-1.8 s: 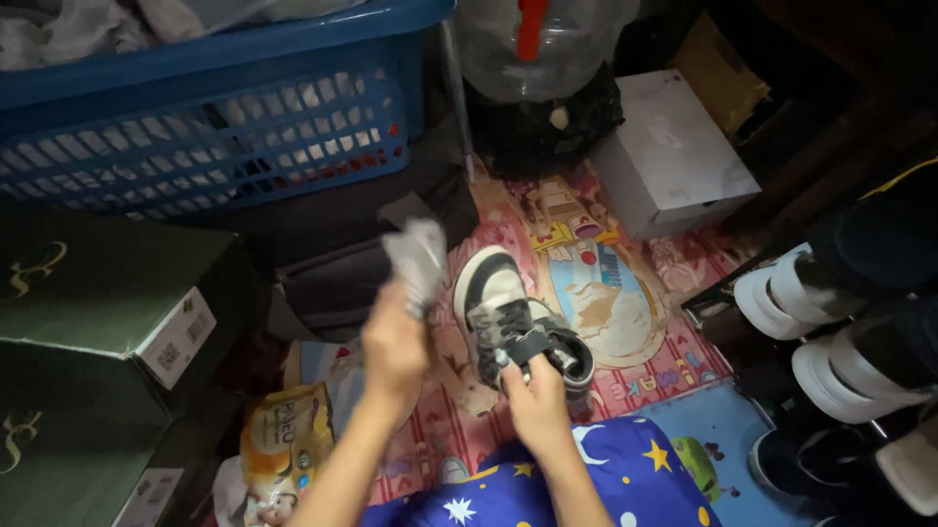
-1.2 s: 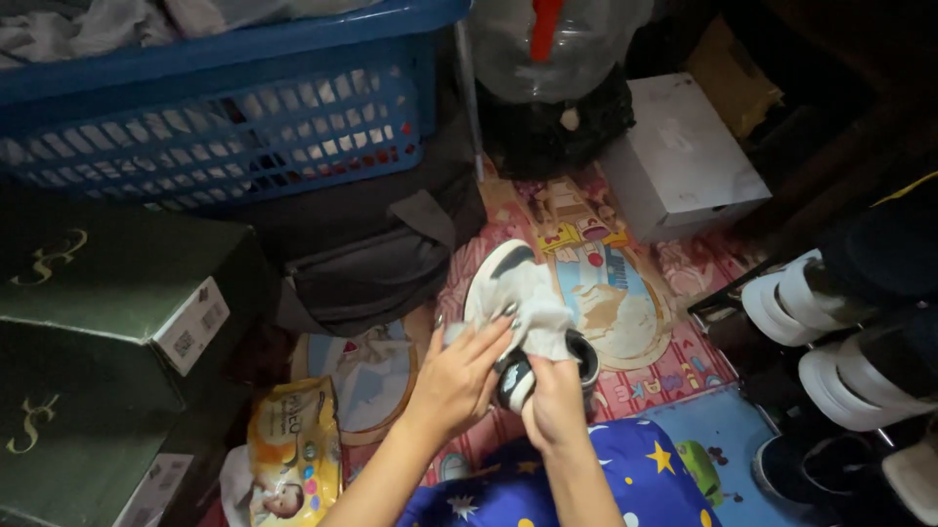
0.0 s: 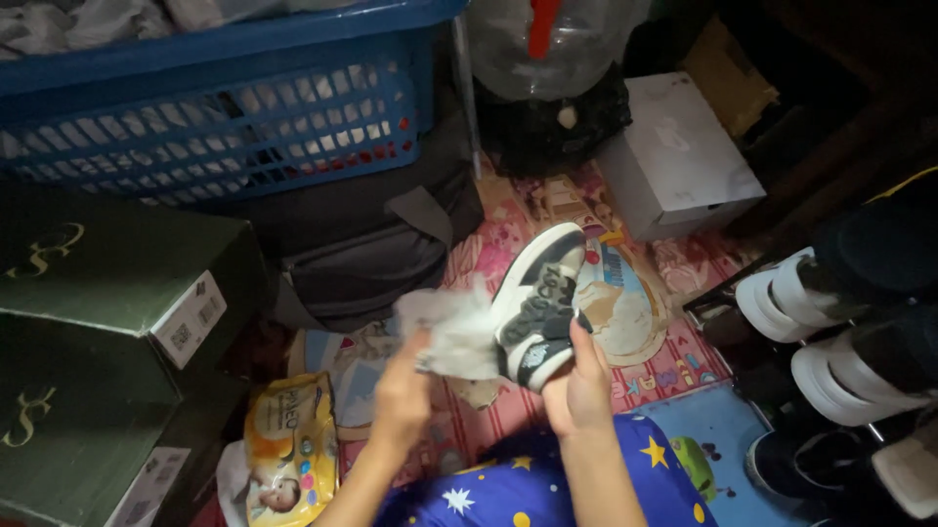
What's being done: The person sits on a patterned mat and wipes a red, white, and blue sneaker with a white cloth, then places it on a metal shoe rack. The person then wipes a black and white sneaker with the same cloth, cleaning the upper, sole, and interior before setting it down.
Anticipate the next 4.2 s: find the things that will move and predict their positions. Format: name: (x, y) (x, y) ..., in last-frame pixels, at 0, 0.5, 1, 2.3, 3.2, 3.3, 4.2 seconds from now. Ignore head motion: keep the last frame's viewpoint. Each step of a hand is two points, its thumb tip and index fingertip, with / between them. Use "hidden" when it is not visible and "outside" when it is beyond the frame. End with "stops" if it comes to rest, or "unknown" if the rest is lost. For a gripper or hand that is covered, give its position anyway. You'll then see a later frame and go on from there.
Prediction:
black and white sneaker: (538, 305) (481, 289) (526, 320) (501, 324) (478, 358) (473, 353) (469, 378)
soiled white wipe: (451, 331) (522, 300) (403, 231) (413, 253) (415, 358) (426, 372) (513, 341)
left hand: (419, 367)/(426, 334) (522, 378)/(545, 340) (402, 282)/(400, 241) (413, 251)/(418, 245) (403, 344)/(411, 346) (423, 356)/(429, 362) (521, 361)/(526, 344)
right hand: (570, 325)/(556, 312) (502, 388)/(501, 389) (523, 384)/(507, 363) (508, 388)/(494, 363) (476, 369)/(492, 354) (469, 351)/(489, 347) (512, 395)/(511, 387)

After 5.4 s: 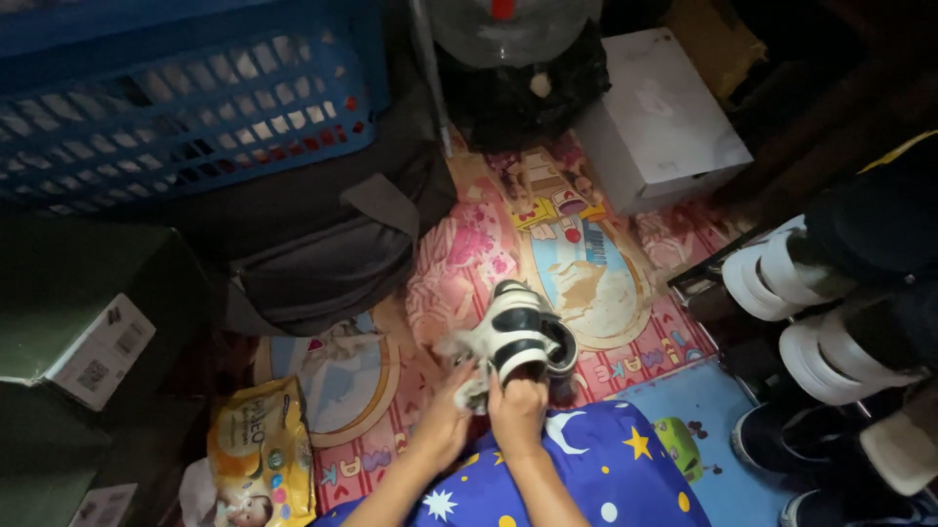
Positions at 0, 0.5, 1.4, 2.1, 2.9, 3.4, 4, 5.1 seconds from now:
black and white sneaker: (514, 334) (495, 336) (467, 345) (413, 331) (413, 331) (438, 371) stops
soiled white wipe: (466, 366) (491, 296) (431, 290) (488, 309) (470, 346) (470, 374) (438, 353) (515, 361)
left hand: (469, 401)/(478, 367) (480, 347)/(483, 311) (409, 269)/(424, 278) (488, 340)/(483, 297) (467, 333)/(449, 289) (413, 397)/(372, 347) (396, 404)/(388, 364) (401, 382)/(392, 378)
right hand: (491, 373)/(501, 369) (483, 386)/(483, 367) (476, 401)/(474, 392) (482, 374)/(511, 323) (465, 373)/(473, 333) (460, 408)/(457, 390) (440, 396)/(440, 371) (534, 363)/(531, 347)

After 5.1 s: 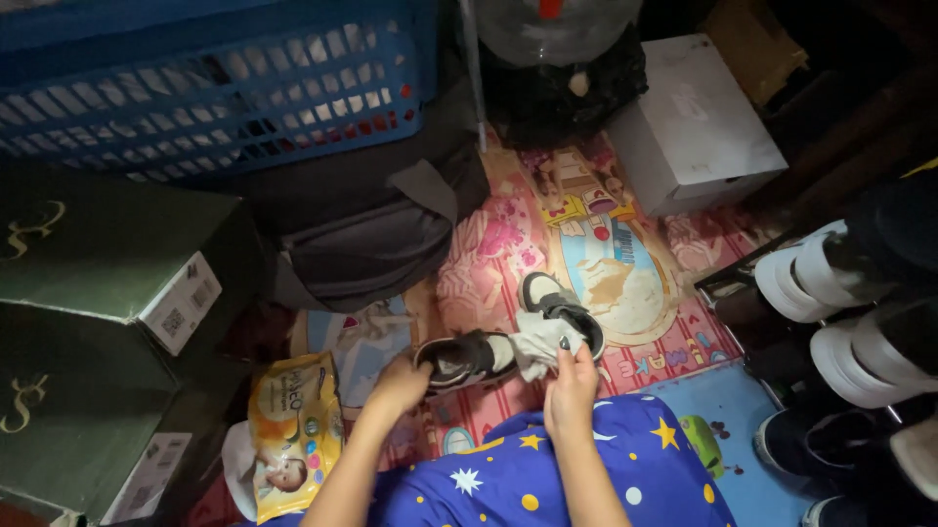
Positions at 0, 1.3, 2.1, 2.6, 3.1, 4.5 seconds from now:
black and white sneaker: (465, 359) (439, 335) (420, 358) stops
black and white sneaker: (563, 313) (563, 313) (535, 342) (519, 349) (519, 325) (504, 324)
soiled white wipe: (542, 344) (576, 331) (582, 364) (608, 342) (560, 322) (545, 283)
left hand: (430, 362)/(420, 358) (441, 379)/(431, 349) (466, 354)/(478, 354) (490, 334)/(508, 358) (505, 312)/(532, 328) (485, 305)/(516, 335)
right hand: (562, 346)/(559, 332) (577, 344)/(585, 334) (562, 353)/(569, 332) (600, 349)/(599, 340) (547, 376)/(541, 352) (535, 340)/(523, 313)

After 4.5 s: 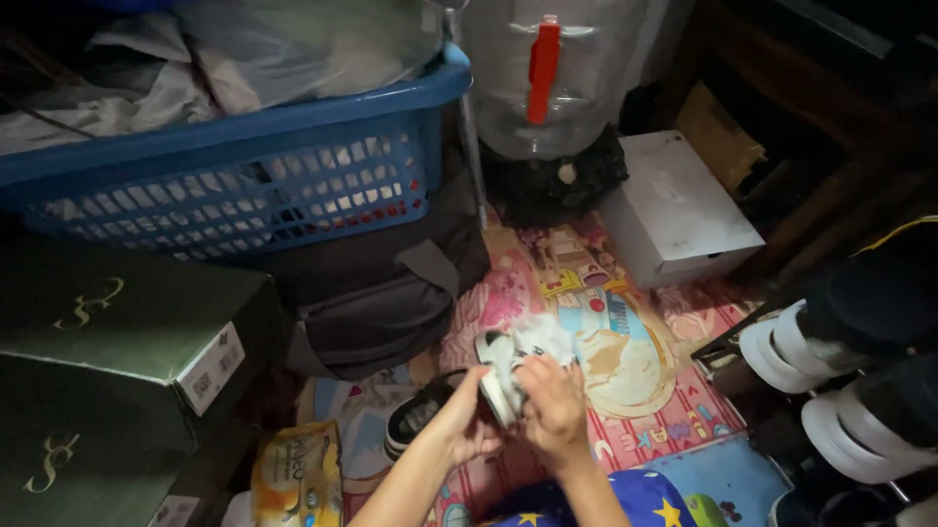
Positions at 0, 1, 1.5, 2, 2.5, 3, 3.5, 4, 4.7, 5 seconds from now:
black and white sneaker: (503, 378) (493, 398) (485, 382) (506, 417) (486, 420) (478, 440) (509, 469) (483, 446) (496, 437) (484, 441)
soiled white wipe: (539, 341) (599, 360) (500, 415) (531, 374) (557, 416) (505, 416) (571, 428) (519, 416) (579, 393) (479, 410)
left hand: (488, 364)/(517, 393) (460, 399)/(503, 410) (460, 389)/(497, 397) (484, 423)/(528, 452) (489, 459)/(451, 393) (491, 476)/(442, 405) (488, 507)/(470, 439) (486, 471)/(463, 432) stops
right hand: (533, 394)/(521, 369) (592, 396)/(599, 357) (519, 443)/(505, 429) (545, 417)/(542, 394) (592, 413)/(583, 398) (517, 441)/(514, 427) (593, 415)/(583, 406) (512, 436)/(506, 412) (578, 381)/(572, 378) (500, 414)/(498, 408)

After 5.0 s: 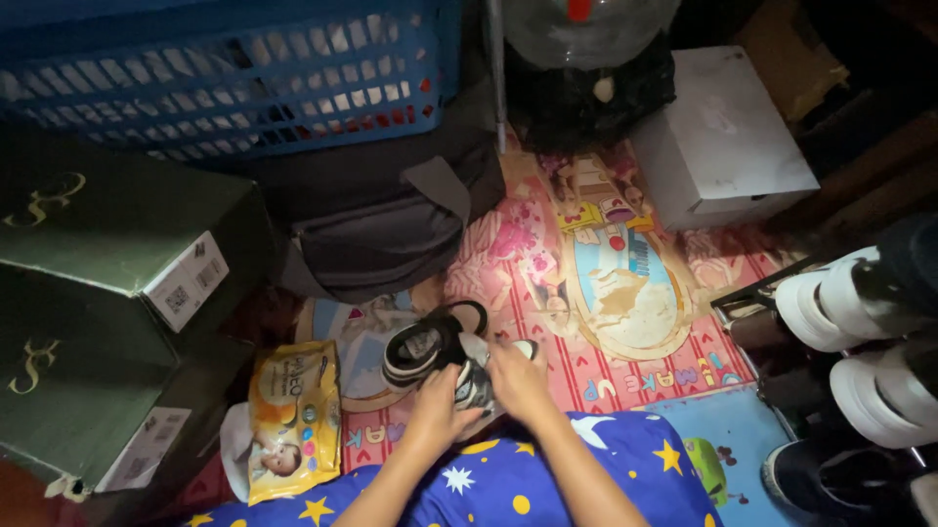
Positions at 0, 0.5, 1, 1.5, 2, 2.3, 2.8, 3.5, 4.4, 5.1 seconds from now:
black and white sneaker: (481, 384) (490, 386) (487, 391) (506, 377) (526, 358) stops
soiled white wipe: (478, 350) (507, 316) (486, 361) (547, 354) (575, 308) (527, 301) (389, 321) hidden hidden hidden
crumpled used wipe: (375, 316) (375, 316) (375, 316) (375, 316) (375, 316) (372, 302) (313, 324) (279, 307) (241, 331) (241, 331)
clean white wipe: (234, 444) (234, 444) (234, 444) (234, 444) (234, 444) (234, 444) (234, 444) (234, 444) (230, 448) (283, 428)
left hand: (480, 412)/(463, 376) (481, 421)/(469, 384) (479, 413)/(461, 379) (492, 408)/(479, 373) (451, 340)/(448, 322) (387, 306)/(367, 311) (336, 328)/(330, 324) (298, 311)/(286, 308) (228, 471)/(220, 494) (234, 448)/(232, 426)
right hand: (500, 356)/(497, 349) (515, 323)/(516, 323) (488, 387)/(479, 370) (566, 363)/(559, 355) (597, 323)/(594, 304) (541, 313)/(539, 296) (401, 324)/(398, 306) (376, 322)/(360, 302) (417, 391)/(412, 383) (315, 438)/(313, 408)

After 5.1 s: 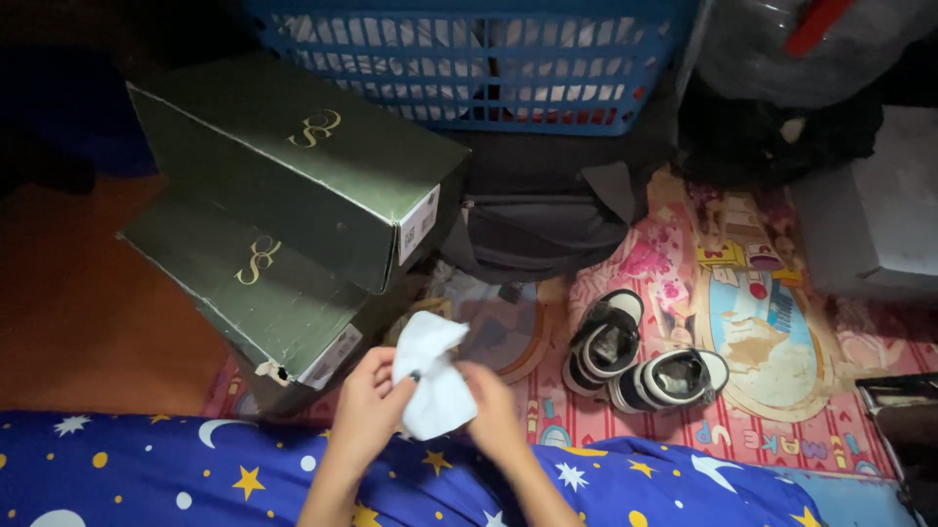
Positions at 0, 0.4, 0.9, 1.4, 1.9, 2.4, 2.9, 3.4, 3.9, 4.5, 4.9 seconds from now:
clean white wipe: (431, 375) (518, 348) (536, 401) (545, 392) (536, 372) (448, 347) (295, 319) (302, 337) (423, 354) (456, 368) (452, 365)
small torn piece of white wipe: hidden hidden hidden hidden hidden hidden (575, 347) (419, 362) stops
left hand: (413, 379)/(411, 359) (519, 389)/(521, 367) (549, 378)/(549, 388) (547, 378)/(558, 380) (470, 354)/(488, 344) (373, 338)/(396, 311) (247, 329)/(270, 288) (247, 334)/(275, 296) (375, 331)/(413, 315) (432, 355)/(453, 328) (429, 357)/(448, 327)
right hand: (460, 392)/(456, 365) (531, 379)/(534, 350) (557, 402)/(565, 369) (563, 393)/(558, 372) (608, 371)/(585, 355) (548, 338)/(531, 326) (592, 336)/(579, 319) (476, 357)/(474, 345) (514, 348)/(484, 324) (615, 345)/(633, 350) (595, 349)/(627, 348)

